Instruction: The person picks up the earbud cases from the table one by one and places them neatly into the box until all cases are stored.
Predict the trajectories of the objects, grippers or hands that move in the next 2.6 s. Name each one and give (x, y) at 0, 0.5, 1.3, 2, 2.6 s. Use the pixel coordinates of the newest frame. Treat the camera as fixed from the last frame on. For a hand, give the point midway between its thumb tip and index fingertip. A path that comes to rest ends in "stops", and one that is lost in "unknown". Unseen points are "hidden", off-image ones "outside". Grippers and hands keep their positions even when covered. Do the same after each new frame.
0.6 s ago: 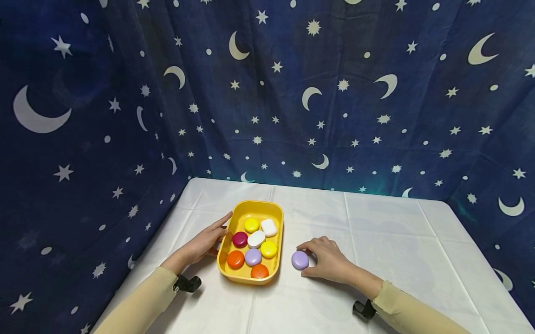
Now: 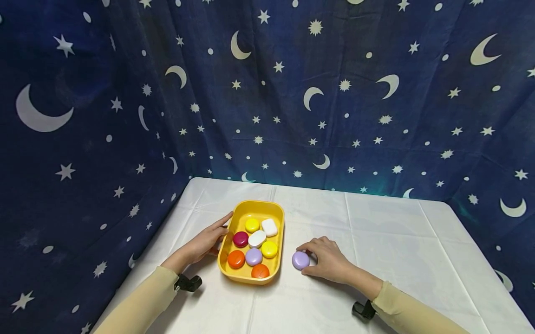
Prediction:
round lavender earbud case: (300, 261) (300, 236) (268, 219) (251, 220) (242, 224)
right hand: (301, 264) (300, 239) (267, 222) (251, 223) (257, 216)

